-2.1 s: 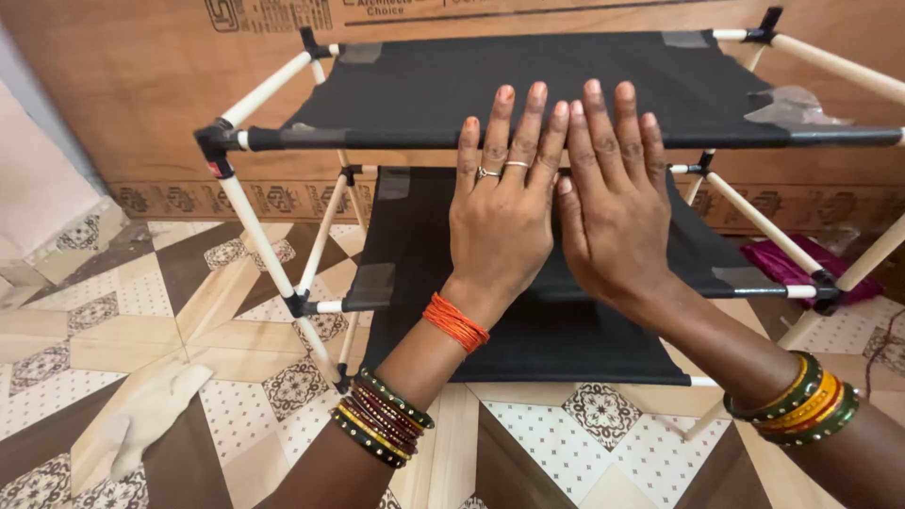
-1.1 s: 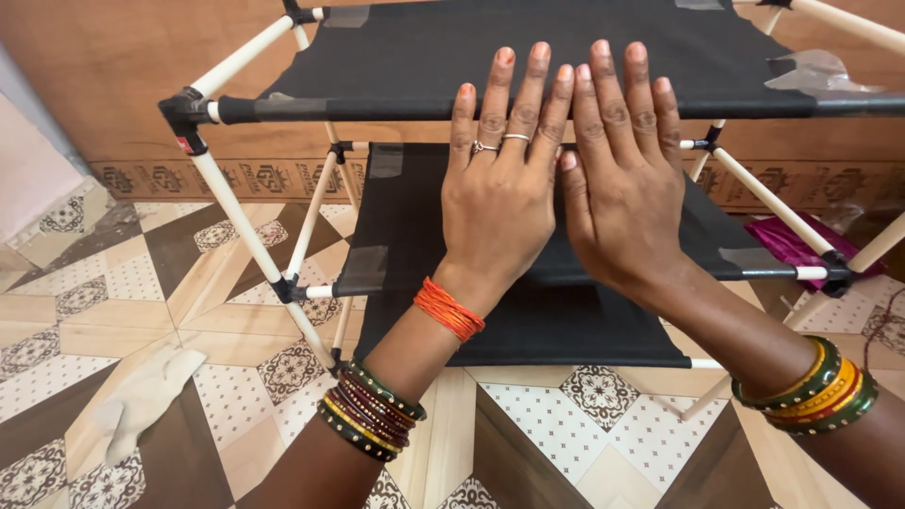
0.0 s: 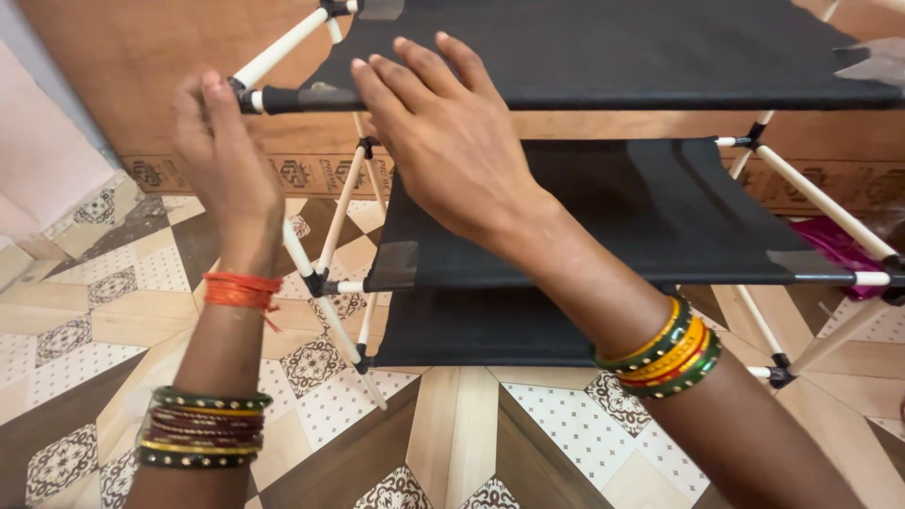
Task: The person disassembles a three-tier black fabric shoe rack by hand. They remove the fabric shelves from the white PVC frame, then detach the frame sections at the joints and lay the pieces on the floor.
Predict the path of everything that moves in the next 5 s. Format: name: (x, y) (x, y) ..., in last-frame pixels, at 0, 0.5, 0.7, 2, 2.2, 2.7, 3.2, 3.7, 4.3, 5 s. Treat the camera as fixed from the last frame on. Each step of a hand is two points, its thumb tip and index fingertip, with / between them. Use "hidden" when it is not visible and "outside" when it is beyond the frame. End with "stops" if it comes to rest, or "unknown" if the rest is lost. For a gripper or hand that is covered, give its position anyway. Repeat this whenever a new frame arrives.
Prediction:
black fabric shelf with white rods: (580, 45) (567, 66) (557, 65) (574, 68) (565, 61) (567, 54) (554, 54) (535, 39) (559, 32) (582, 32)
white PVC side frame with black joints: (341, 212) (330, 222) (329, 224) (332, 224) (329, 223) (321, 217) (322, 214) (319, 204) (329, 193) (336, 196)
left hand: (208, 79)/(237, 87) (214, 71)/(263, 116) (208, 72)/(265, 125) (228, 86)/(273, 125) (230, 86)/(277, 124) (219, 56)/(262, 92) (221, 41)/(263, 80) (230, 40)/(271, 83) (237, 33)/(275, 75) (234, 34)/(278, 77)
right hand: (383, 123)/(366, 60) (333, 114)/(316, 82) (332, 116)/(311, 76) (306, 139)/(302, 116) (319, 124)/(302, 111) (306, 111)/(302, 110) (304, 94)/(298, 77) (295, 97)/(287, 75) (297, 92)/(303, 76) (331, 79)/(330, 70)

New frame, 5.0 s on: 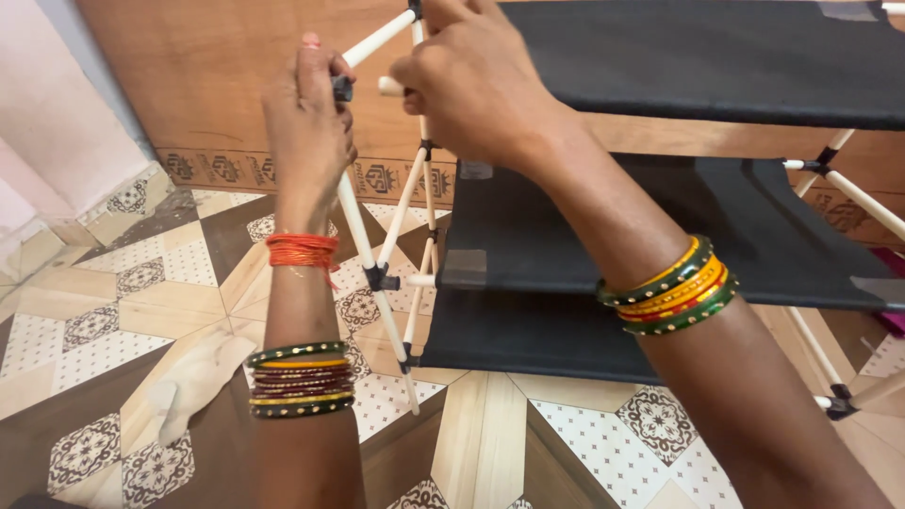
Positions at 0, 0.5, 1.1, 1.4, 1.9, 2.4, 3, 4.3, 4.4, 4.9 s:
black fabric shelf with white rods: (679, 59) (657, 77) (658, 79) (648, 83) (646, 86) (645, 96) (648, 145) (646, 158) (649, 157) (652, 154)
white PVC side frame with black joints: (403, 212) (396, 217) (402, 230) (402, 230) (402, 230) (404, 218) (376, 266) (334, 261) stops
left hand: (316, 48)/(351, 91) (314, 43)/(347, 69) (396, 61)/(377, 45) (415, 81)/(412, 62) (400, 107)/(402, 35) (353, 71)/(360, 86) (316, 92)/(323, 109) (398, 37)/(408, 52) stops
right hand: (409, 95)/(408, 87) (407, 167)/(399, 149) (460, 174)/(425, 155) (462, 176)/(438, 144) (626, 194)/(584, 108) (778, 158)/(752, 160) (744, 223)/(697, 191) (441, 50)/(437, 24) (440, 52)/(442, 43) (459, 56)/(445, 39)

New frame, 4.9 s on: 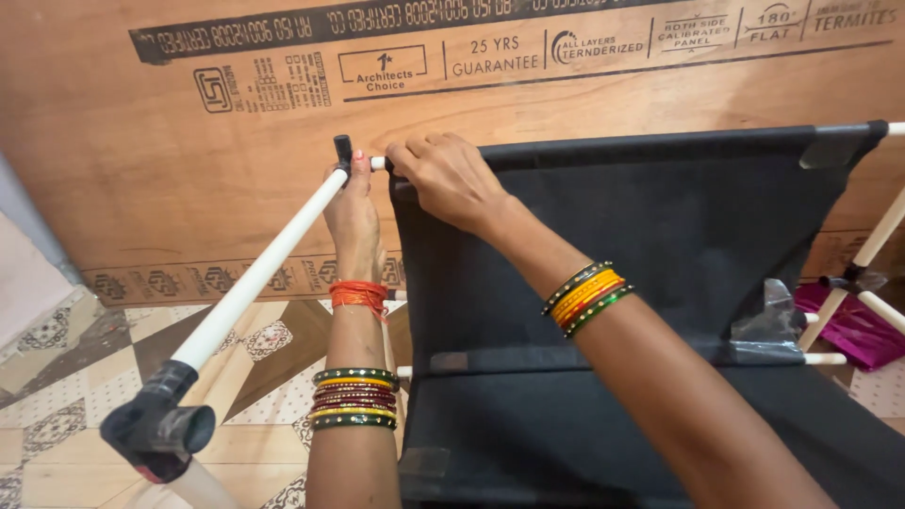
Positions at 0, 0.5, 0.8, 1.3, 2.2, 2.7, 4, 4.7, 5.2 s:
black fabric shelf with white rods: (601, 243) (606, 243) (620, 258) (628, 264) (569, 290) (603, 301) (543, 360) (510, 408) (517, 405)
white PVC side frame with black joints: (304, 396) (306, 402) (308, 406) (355, 395) stops
white PVC side frame with black joints: (884, 311) (884, 311) (884, 311) (884, 311) outside (893, 332) outside outside outside
left hand: (357, 156)/(366, 167) (353, 160)/(360, 167) (347, 160)/(353, 169) (357, 185)/(337, 222) (361, 256)/(359, 260) (475, 210)/(449, 195) (805, 210)/(794, 200) (707, 421)/(705, 412) (706, 421)/(700, 409)
right hand: (411, 173)/(396, 160) (402, 174)/(401, 172) (424, 196)/(418, 187) (406, 226)/(399, 208) (848, 102)/(877, 85) (836, 127)/(844, 119) (828, 154)/(828, 150) (823, 173)/(814, 172) (818, 176)/(812, 180)

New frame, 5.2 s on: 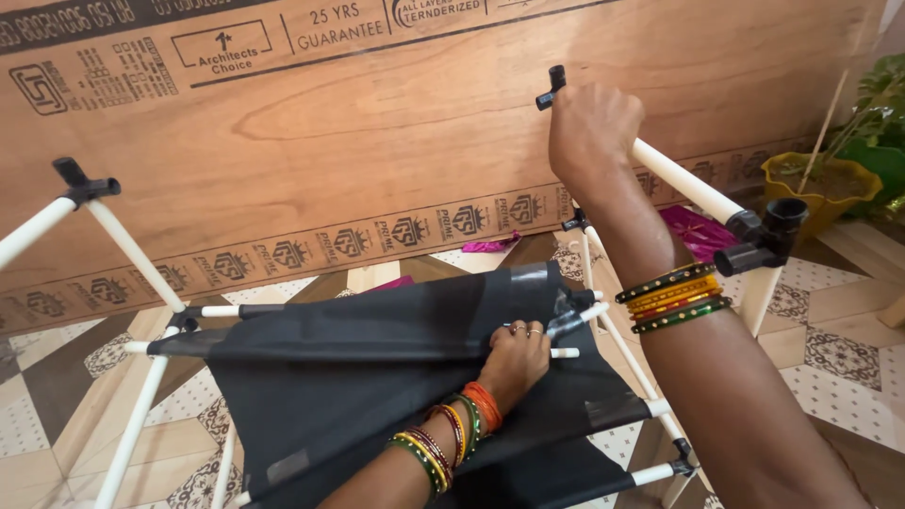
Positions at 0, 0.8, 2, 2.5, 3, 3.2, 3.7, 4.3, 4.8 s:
black fabric shelf with white rods: (382, 368) (375, 367) (316, 234) (368, 234) (336, 177) (271, 497) outside outside hidden
black fabric shelf with white rods: (530, 417) (530, 417) (530, 417) (530, 417) (530, 417) (530, 417) (530, 417) (530, 417) (427, 399)
white PVC side frame with black joints: (139, 417) (139, 417) (139, 417) (139, 417) (139, 417) (139, 417) (139, 417) (122, 432) (114, 433)
white PVC side frame with black joints: (629, 283) (627, 287) (618, 312) stops
left hand: (530, 353)/(525, 343) (531, 325)/(534, 307) (387, 174)/(404, 121) unknown

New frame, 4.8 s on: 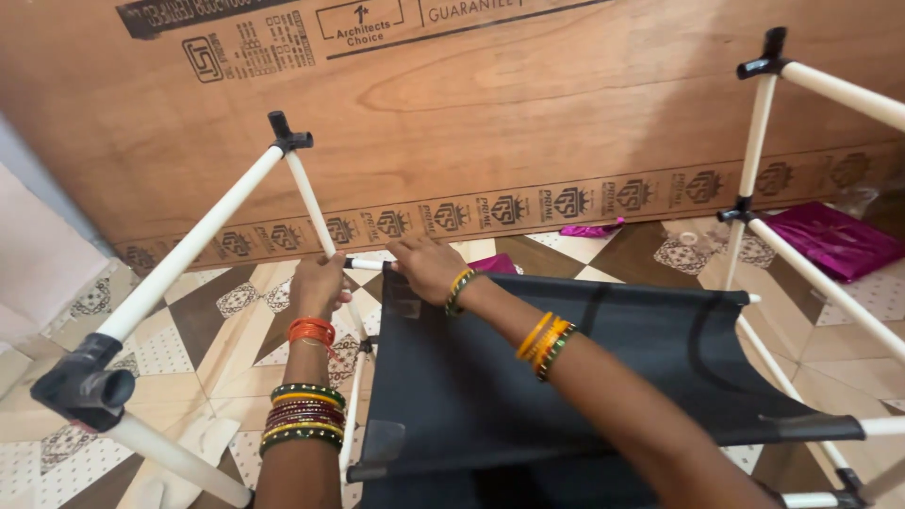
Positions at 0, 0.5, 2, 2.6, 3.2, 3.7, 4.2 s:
black fabric shelf with white rods: (566, 370) (568, 360) (586, 443) (609, 438) (609, 448) (600, 442) (585, 454)
white PVC side frame with black joints: (290, 361) (293, 364) (301, 346) (328, 324) stops
white PVC side frame with black joints: (834, 294) (834, 294) (834, 294) (834, 294) (789, 285) (790, 276) (787, 266)
left hand: (341, 252)/(340, 269) (347, 251)/(345, 260) (368, 235)/(348, 237) (766, 427)/(729, 371) (837, 427)/(784, 410) (809, 401)/(763, 396) (736, 435)/(694, 415)
right hand: (392, 265)/(392, 255) (400, 273)/(400, 263) (475, 417)/(447, 389) (797, 273)/(845, 260) (858, 347)/(828, 364) (876, 326)/(874, 366) (849, 309)/(871, 358)

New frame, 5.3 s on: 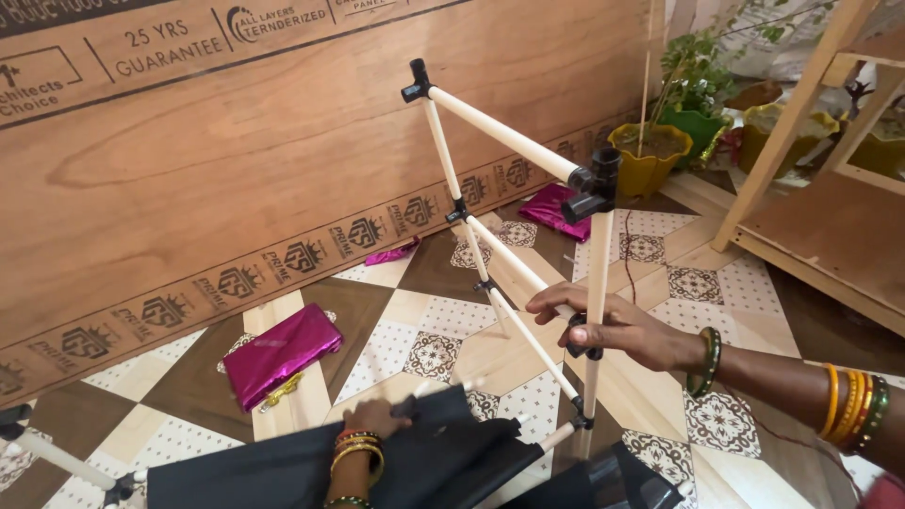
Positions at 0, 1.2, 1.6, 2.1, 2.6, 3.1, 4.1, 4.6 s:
black fabric shelf with white rods: (368, 474) (257, 448) (336, 470) outside (415, 508) (321, 382) outside outside
black fabric shelf with white rods: (297, 467) (297, 467) (297, 467) (297, 467) (297, 467) (297, 467) (297, 467) outside
white PVC side frame with black joints: (520, 266) (527, 256) (524, 254) (527, 252) (524, 254) (514, 253) (515, 256) (500, 260)
left hand: (413, 418)/(390, 413) (363, 339)/(337, 324) (394, 363)/(371, 365) outside/(425, 497) (406, 497)/(405, 479) (327, 357)/(317, 329) outside (533, 463)/(528, 446)
right hand: (570, 334)/(533, 306) (583, 306)/(557, 322) (582, 308)/(558, 324) (583, 307)/(560, 323) (570, 311)/(548, 320) (558, 311)/(533, 310) (553, 331)/(522, 293) (540, 361)/(540, 315)

